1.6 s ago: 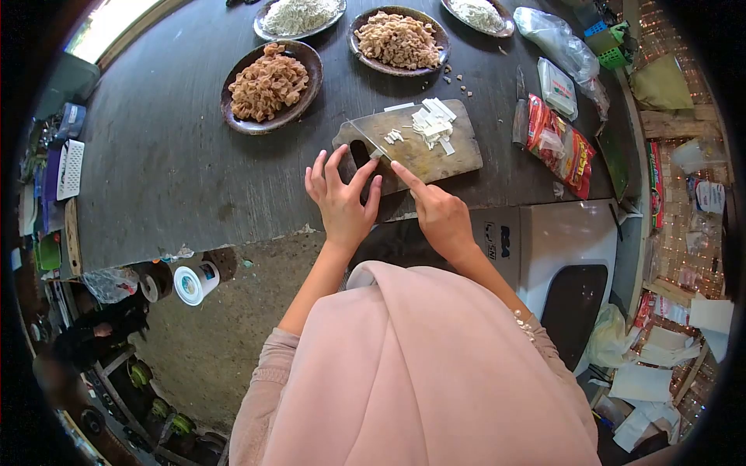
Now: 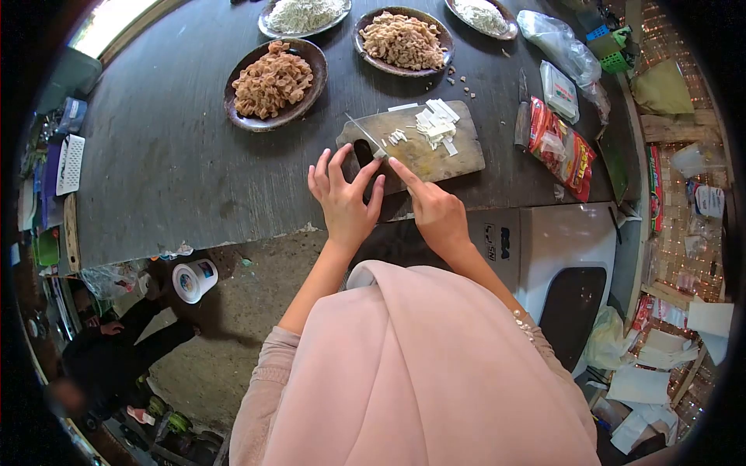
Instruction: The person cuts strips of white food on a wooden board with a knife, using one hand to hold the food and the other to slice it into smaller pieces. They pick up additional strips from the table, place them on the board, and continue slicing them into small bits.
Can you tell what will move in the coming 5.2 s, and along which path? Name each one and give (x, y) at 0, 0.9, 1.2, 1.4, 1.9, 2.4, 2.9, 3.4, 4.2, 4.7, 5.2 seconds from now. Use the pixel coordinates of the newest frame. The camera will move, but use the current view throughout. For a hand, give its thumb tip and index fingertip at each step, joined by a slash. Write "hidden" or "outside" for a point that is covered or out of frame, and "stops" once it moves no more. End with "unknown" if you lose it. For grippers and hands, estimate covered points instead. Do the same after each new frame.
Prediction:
kitchen knife with green handle: (380, 149) (381, 157) (382, 157) (384, 158) (389, 160) (394, 160) (393, 159) (396, 161) (391, 163) stops

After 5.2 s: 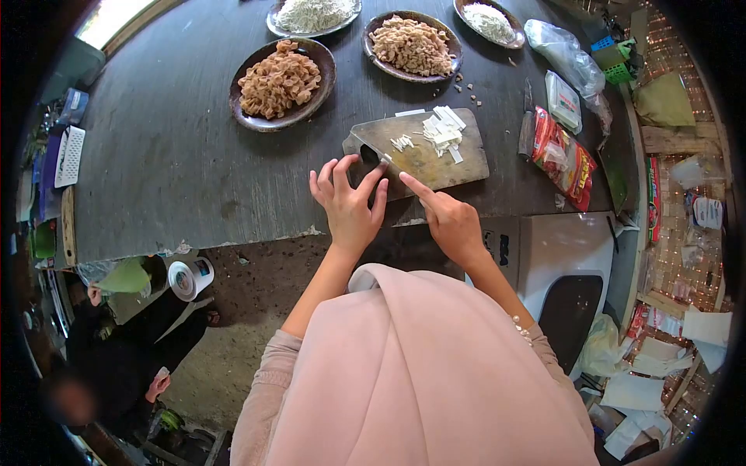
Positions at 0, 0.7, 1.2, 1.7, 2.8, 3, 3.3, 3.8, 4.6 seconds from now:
kitchen knife with green handle: (392, 167) (391, 165) (392, 168) (418, 157) (471, 163) (475, 166) (472, 153) (483, 148) (446, 184)
long white food strip: (409, 113) (409, 113) (409, 113) (409, 113) (418, 112) (415, 112) (416, 111) (415, 111) (389, 88)
left hand: (382, 184)/(382, 171) (382, 184)/(380, 172) (382, 184)/(382, 171) (397, 185)/(391, 165) (407, 112)/(407, 101) (409, 102)/(404, 94) (397, 116)/(393, 114) (402, 117)/(398, 111) (377, 100)/(375, 96)
right hand: (428, 202)/(406, 174) (424, 201)/(405, 170) (422, 206)/(405, 172) (436, 200)/(430, 163) (475, 209)/(483, 172) (479, 212)/(486, 176) (487, 198)/(486, 162) (498, 189)/(498, 154) (473, 222)/(462, 189)

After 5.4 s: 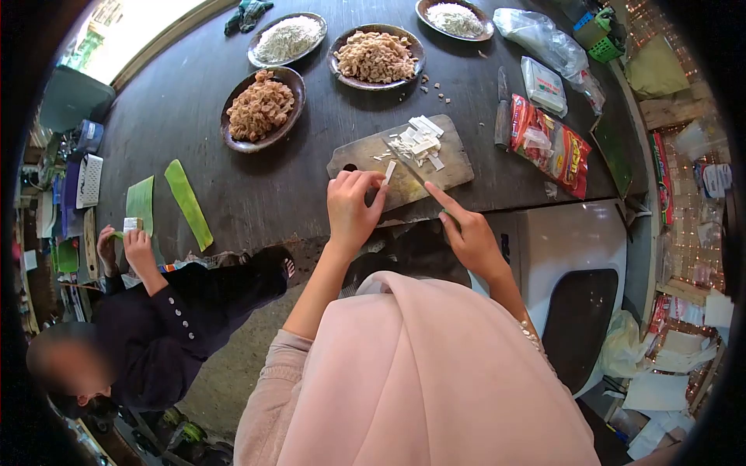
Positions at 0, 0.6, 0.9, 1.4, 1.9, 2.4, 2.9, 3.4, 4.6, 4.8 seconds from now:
kitchen knife with green handle: (416, 176) (424, 160) (421, 164) (424, 167) (415, 171) (408, 169) (405, 169) (397, 162) stops
right hand: (441, 215)/(431, 180) (453, 195)/(434, 167) (456, 202)/(438, 171) (456, 204)/(437, 172) (448, 204)/(428, 174) (442, 202)/(421, 171) (438, 205)/(418, 173) (430, 201)/(411, 167) (440, 210)/(414, 175) (441, 207)/(413, 172)

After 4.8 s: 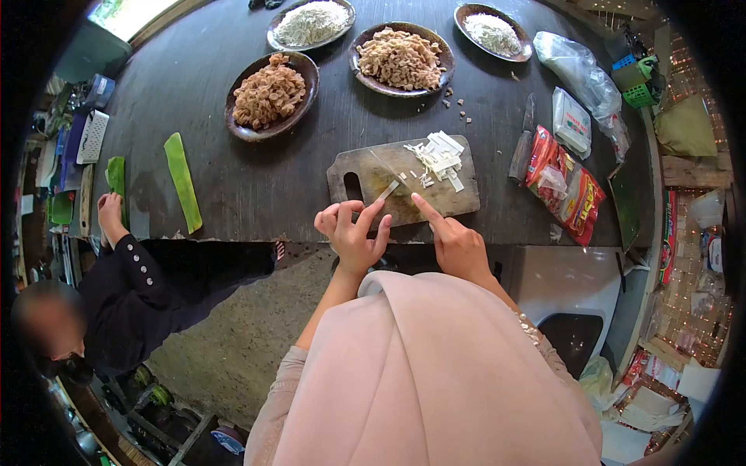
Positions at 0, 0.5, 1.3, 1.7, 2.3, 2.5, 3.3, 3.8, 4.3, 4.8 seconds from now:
kitchen knife with green handle: (403, 184) (403, 189) (399, 191) (397, 191) (395, 193) (392, 185) (392, 192) stops

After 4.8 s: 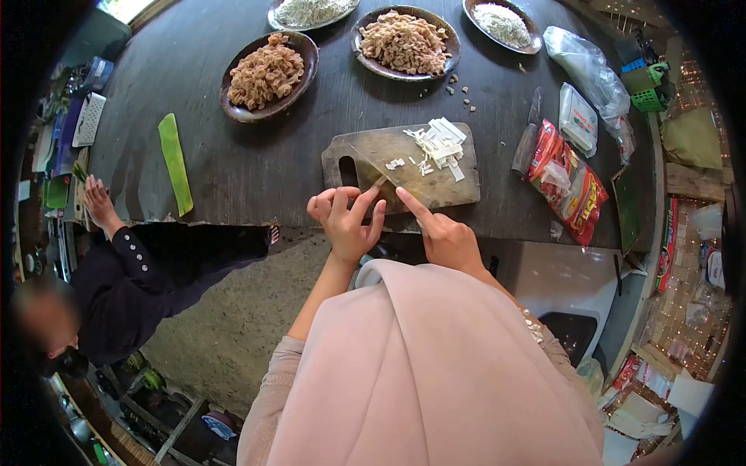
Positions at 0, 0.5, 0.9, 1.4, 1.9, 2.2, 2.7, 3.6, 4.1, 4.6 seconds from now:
left hand: (380, 200)/(376, 190) (381, 201)/(375, 191) (380, 201)/(376, 190) (381, 201)/(375, 191) (379, 201)/(375, 190) (379, 200)/(375, 191) (381, 201)/(375, 190) (379, 201)/(375, 190) (370, 212)/(366, 196) (374, 212)/(370, 191)

